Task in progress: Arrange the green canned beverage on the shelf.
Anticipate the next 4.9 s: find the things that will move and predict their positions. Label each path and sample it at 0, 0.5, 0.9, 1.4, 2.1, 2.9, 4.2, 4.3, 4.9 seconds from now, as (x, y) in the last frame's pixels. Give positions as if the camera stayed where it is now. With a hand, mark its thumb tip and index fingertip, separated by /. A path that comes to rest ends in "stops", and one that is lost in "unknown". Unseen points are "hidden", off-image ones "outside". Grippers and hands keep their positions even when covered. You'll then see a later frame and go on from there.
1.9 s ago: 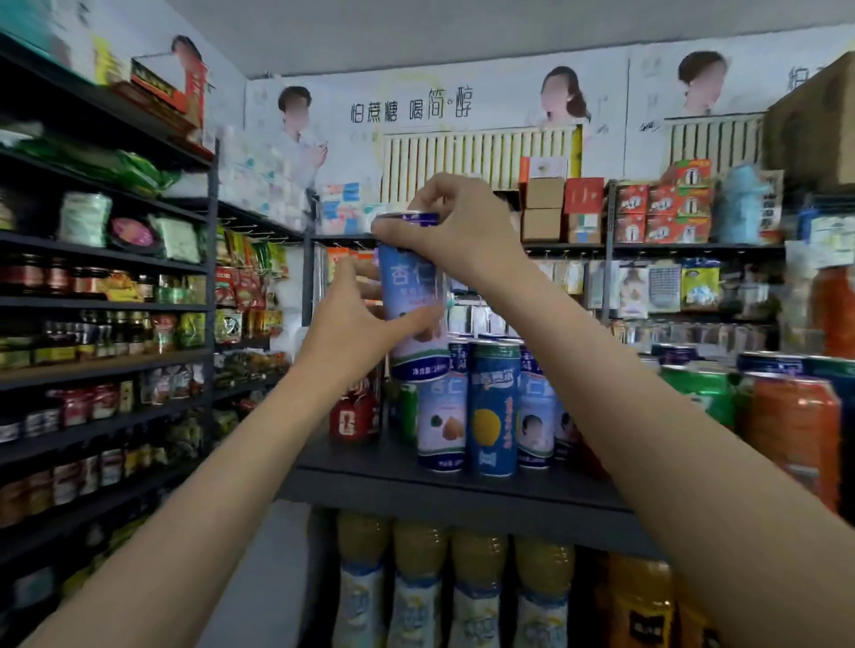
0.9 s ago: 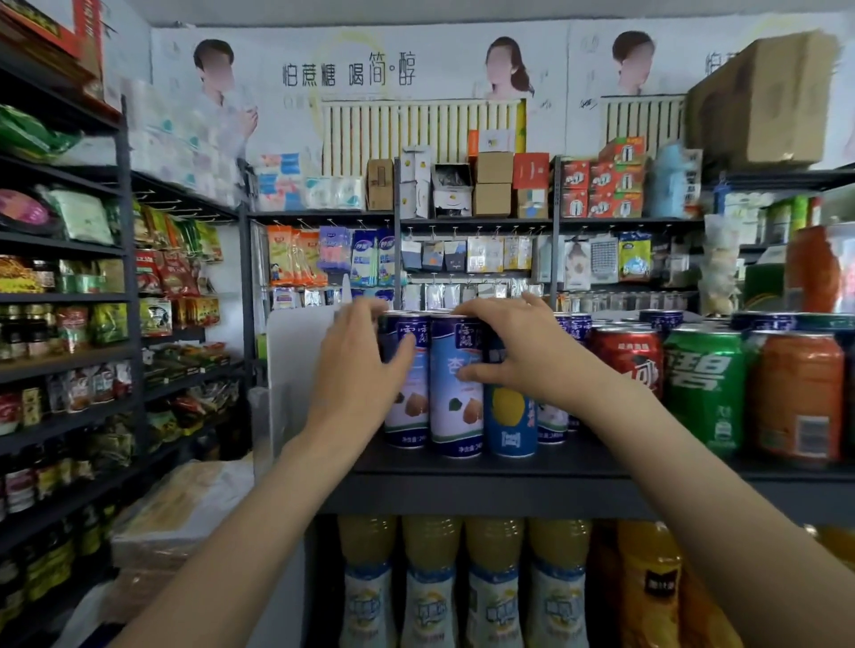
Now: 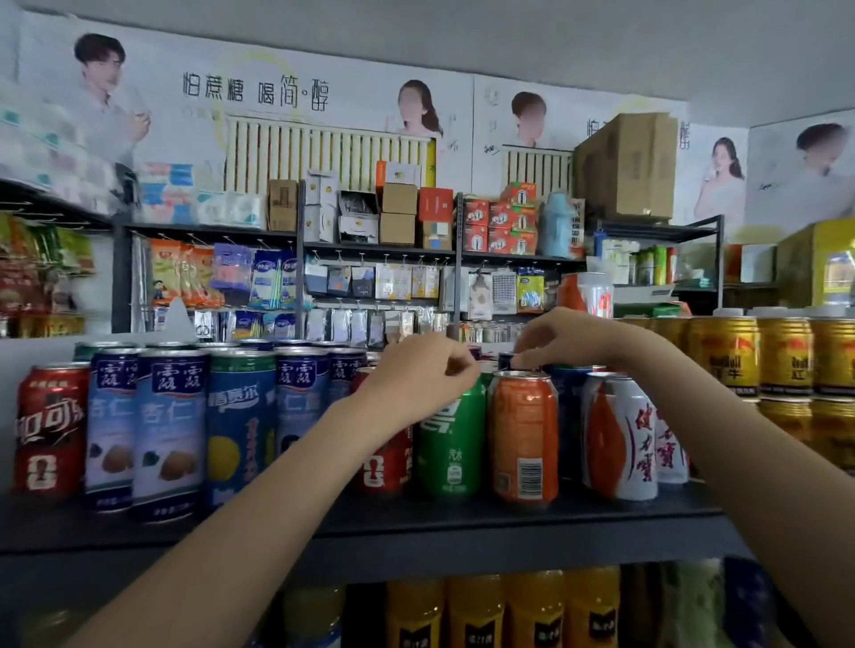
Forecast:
blue almond drink can: hidden hidden hidden (521, 333) (165, 310) outside (44, 438) stops
red cola can: (52, 428) (52, 428) (52, 428) (52, 428) (52, 428) (15, 430) outside (15, 403) (313, 445)
left hand: (482, 368)/(480, 376) (483, 369)/(481, 373) (482, 366)/(480, 369) (546, 380)/(479, 376) (228, 293)/(199, 263) outside (76, 421)/(54, 392) (72, 413)/(39, 366) (304, 439)/(265, 312)
right hand: (506, 368)/(513, 361) (498, 364)/(507, 355) (492, 361)/(501, 349) (496, 292)/(510, 295) (154, 189)/(176, 203) (40, 401)/(64, 362) outside/(20, 307) (12, 336)/(47, 296) (276, 400)/(314, 359)

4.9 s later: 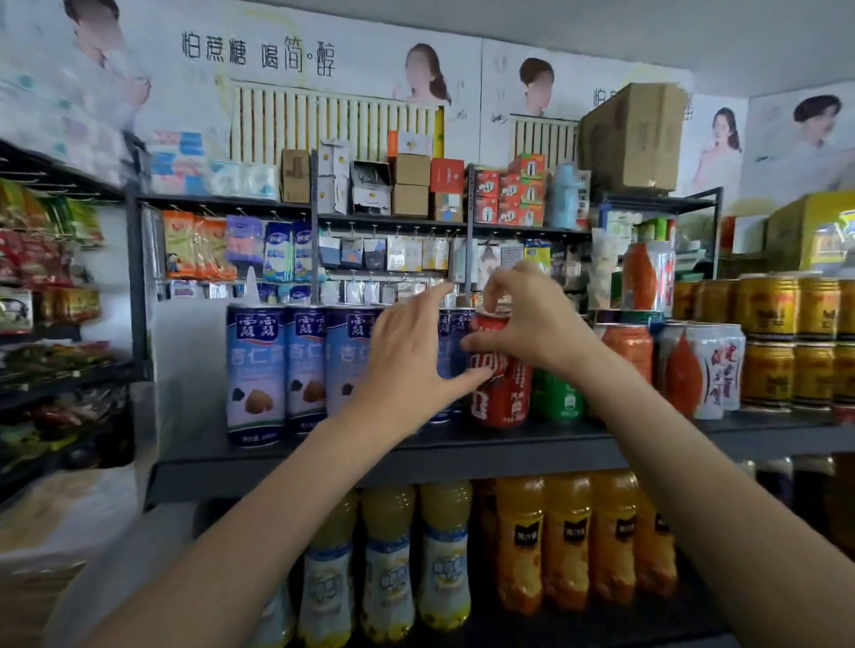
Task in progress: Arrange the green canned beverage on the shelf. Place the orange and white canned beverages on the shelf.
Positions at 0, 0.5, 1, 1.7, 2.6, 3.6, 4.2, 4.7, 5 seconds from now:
red cola can: (500, 370) (484, 378) (476, 383) (463, 374) (463, 374) (463, 374) (469, 375) (473, 375) (466, 377)
red cola can: (502, 366) (502, 366) (502, 366) (502, 366) (502, 366) (502, 366) (565, 362) (616, 352) (616, 352)
green Sprite can: (557, 387) (557, 387) (557, 387) (576, 370) (589, 371) (613, 369) (656, 368) stops
orange and white can: (625, 363) (625, 363) (624, 378) (628, 371) (634, 371) (733, 310) (679, 323) (581, 370) (558, 368)
left hand: (496, 365)/(455, 271) (527, 361)/(487, 314) (511, 365)/(476, 309) (607, 355)/(578, 291) (602, 361)/(570, 307) (602, 376)/(578, 326) (539, 326)/(519, 282) (500, 357)/(466, 311) (495, 358)/(462, 314)
right hand: (460, 339)/(489, 307) (548, 317)/(537, 298) (563, 375)/(564, 311) (602, 393)/(645, 313) (609, 394)/(649, 328) (707, 325)/(751, 241) (648, 347)/(672, 266) (543, 392)/(566, 311) (523, 391)/(543, 311)

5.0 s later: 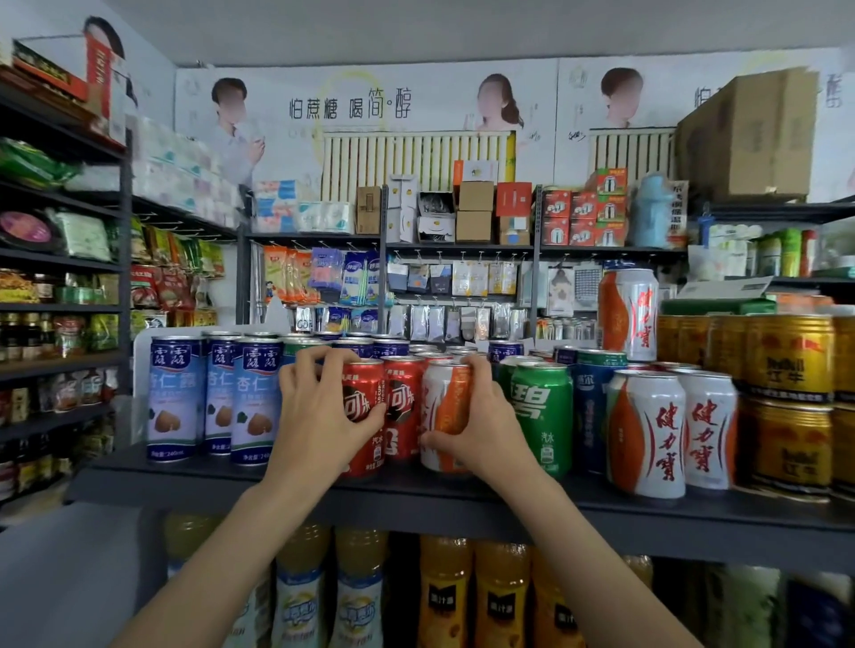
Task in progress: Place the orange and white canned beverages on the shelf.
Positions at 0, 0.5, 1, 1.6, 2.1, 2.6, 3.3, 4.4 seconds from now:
red cola can: (361, 415) (367, 419) (389, 422) (398, 422) (404, 424) (437, 420) (456, 415) (525, 376)
orange and white can: (448, 415) (477, 418) (494, 419) (478, 411) (476, 405) (489, 397) stops
orange and white can: (647, 434) (647, 434) (647, 434) (647, 434) (647, 434) (647, 434) (643, 431) (464, 424)
orange and white can: (708, 430) (708, 430) (708, 430) (708, 430) (708, 430) (708, 430) hidden (689, 427)
left hand: (383, 399)/(351, 351) (391, 397)/(367, 353) (413, 400)/(389, 352) (421, 402)/(397, 358) (425, 405)/(405, 356) (426, 379)/(432, 341) (480, 400)/(460, 356) (572, 340)/(528, 299)
right hand: (417, 437)/(459, 350) (447, 421)/(485, 354) (479, 421)/(501, 357) (474, 406)/(492, 362) (474, 394)/(487, 359) (419, 445)/(441, 353) (618, 422)/(657, 365) (666, 384)/(706, 327)

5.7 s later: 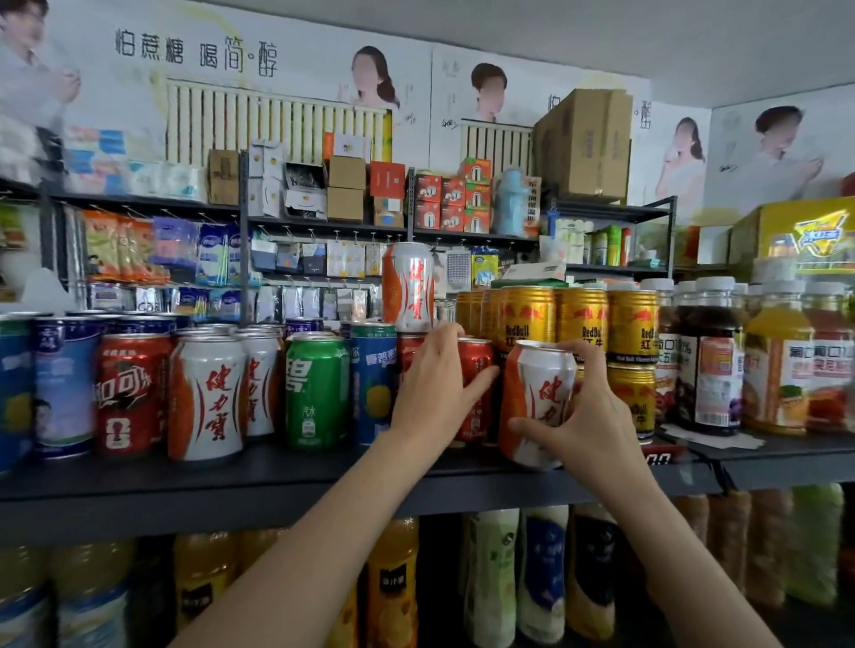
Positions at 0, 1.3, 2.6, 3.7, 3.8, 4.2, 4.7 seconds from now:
red cola can: (132, 393) (112, 405) (390, 392) (408, 387) stops
orange and white can: (537, 405) (176, 411) (203, 393) stops
orange and white can: (409, 287) (409, 287) (409, 287) (409, 287) (409, 287) (406, 287) (337, 192)
left hand: (492, 363)/(468, 330) (112, 373)/(59, 342) (341, 307)/(348, 302) (371, 353)/(357, 322) (373, 354)/(360, 321) (367, 355)/(360, 322) (268, 270)/(228, 197)
right hand: (503, 424)/(550, 346) (81, 441)/(157, 333) (330, 414)/(409, 308) (368, 428)/(427, 352) (365, 375)/(430, 316) (372, 296)/(415, 230) (282, 210)/(354, 121)

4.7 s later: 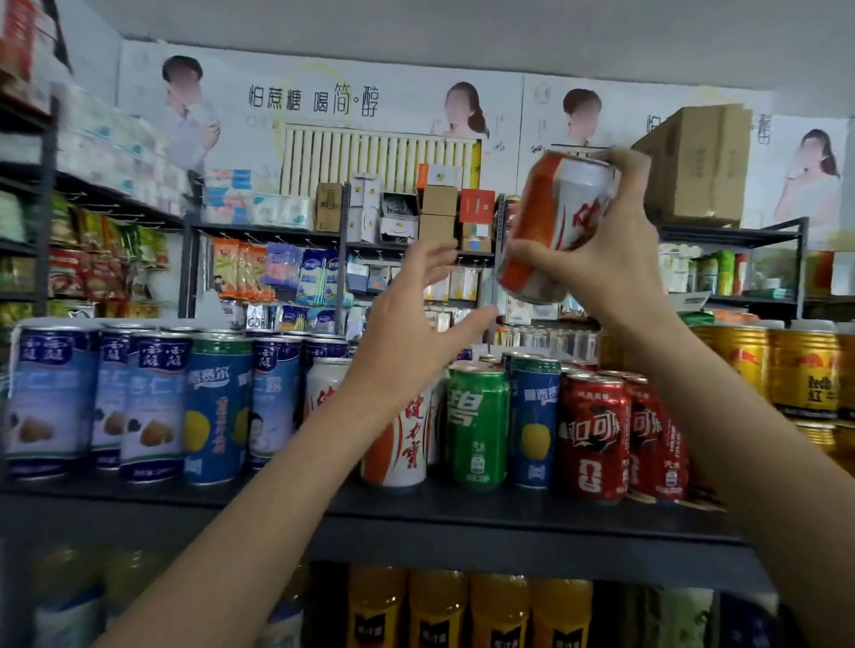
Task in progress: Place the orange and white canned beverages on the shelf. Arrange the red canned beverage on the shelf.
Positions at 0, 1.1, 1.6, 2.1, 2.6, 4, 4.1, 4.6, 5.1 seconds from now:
orange and white can: (397, 434) (411, 427) (409, 429) (412, 418) stops
orange and white can: (556, 227) (339, 437) (332, 438) (331, 435) (318, 440) (256, 426) stops
blue can with lemon picture: (216, 408) (216, 408) (216, 408) (216, 408) (213, 411) (139, 367) (189, 367) (118, 315) outside
left hand: (504, 307)/(462, 234) (368, 463)/(337, 357) (368, 463)/(329, 360) (372, 462)/(320, 337) (217, 335)/(215, 297) (166, 304)/(96, 254) (207, 308)/(145, 257) (145, 255)/(64, 196) outside
right hand: (507, 246)/(587, 157) (392, 424)/(413, 355) (391, 418)/(401, 350) (313, 407)/(340, 342) (277, 444)/(328, 365) (178, 362)/(207, 312) (176, 391)/(216, 294) (74, 327)/(138, 181) (17, 350)/(63, 320)

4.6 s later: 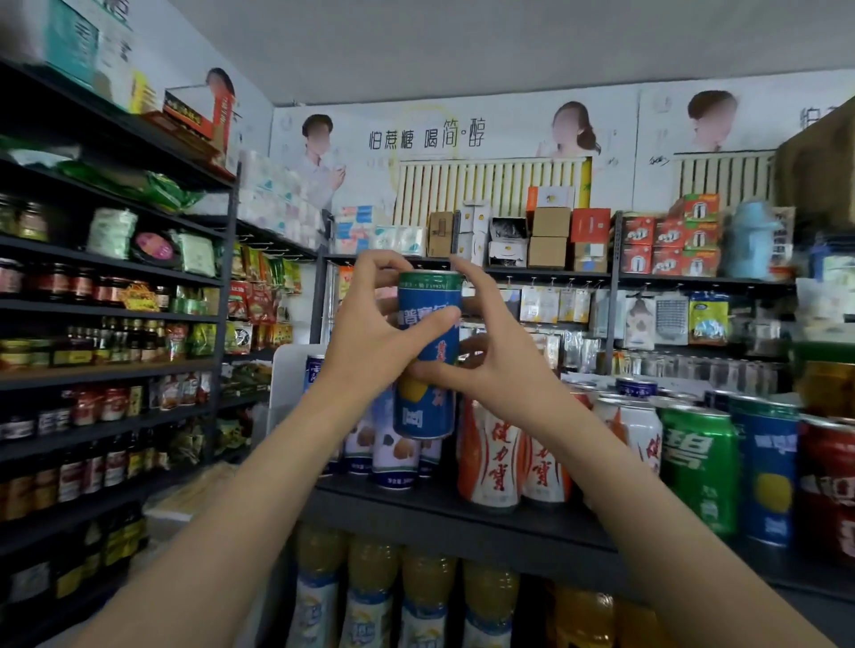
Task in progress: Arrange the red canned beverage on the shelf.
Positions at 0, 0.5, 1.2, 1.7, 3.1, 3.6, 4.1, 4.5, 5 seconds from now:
blue almond drink can: (315, 381) (313, 414) (325, 418) (328, 416) (328, 416) (328, 416) (328, 416) (328, 416) hidden
orange and white can: (545, 457) (545, 457) (545, 457) (545, 457) (539, 444) (537, 444) stops
orange and white can: (627, 448) (627, 448) (627, 448) (627, 448) (629, 462) stops
blue can with lemon picture: (427, 354) (251, 378) (296, 409) (274, 407) (303, 406) (303, 406) (303, 406) hidden hidden
red cola can: hidden hidden hidden hidden (581, 430) (570, 432) (576, 330) (738, 354) outside
left hand: (453, 307)/(413, 266) (276, 335)/(246, 303) (315, 377)/(290, 351) (297, 337)/(287, 315) (563, 402)/(532, 392) (562, 398)/(532, 388) (567, 399)/(536, 386) (795, 401)/(700, 348) outside/(831, 395)
right hand: (407, 364)/(445, 249) (307, 373)/(326, 349) (303, 393)/(332, 354) (317, 388)/(343, 349) (596, 441)/(613, 383) (557, 411)/(551, 386) (565, 304)/(588, 270) (682, 300)/(733, 261) outside

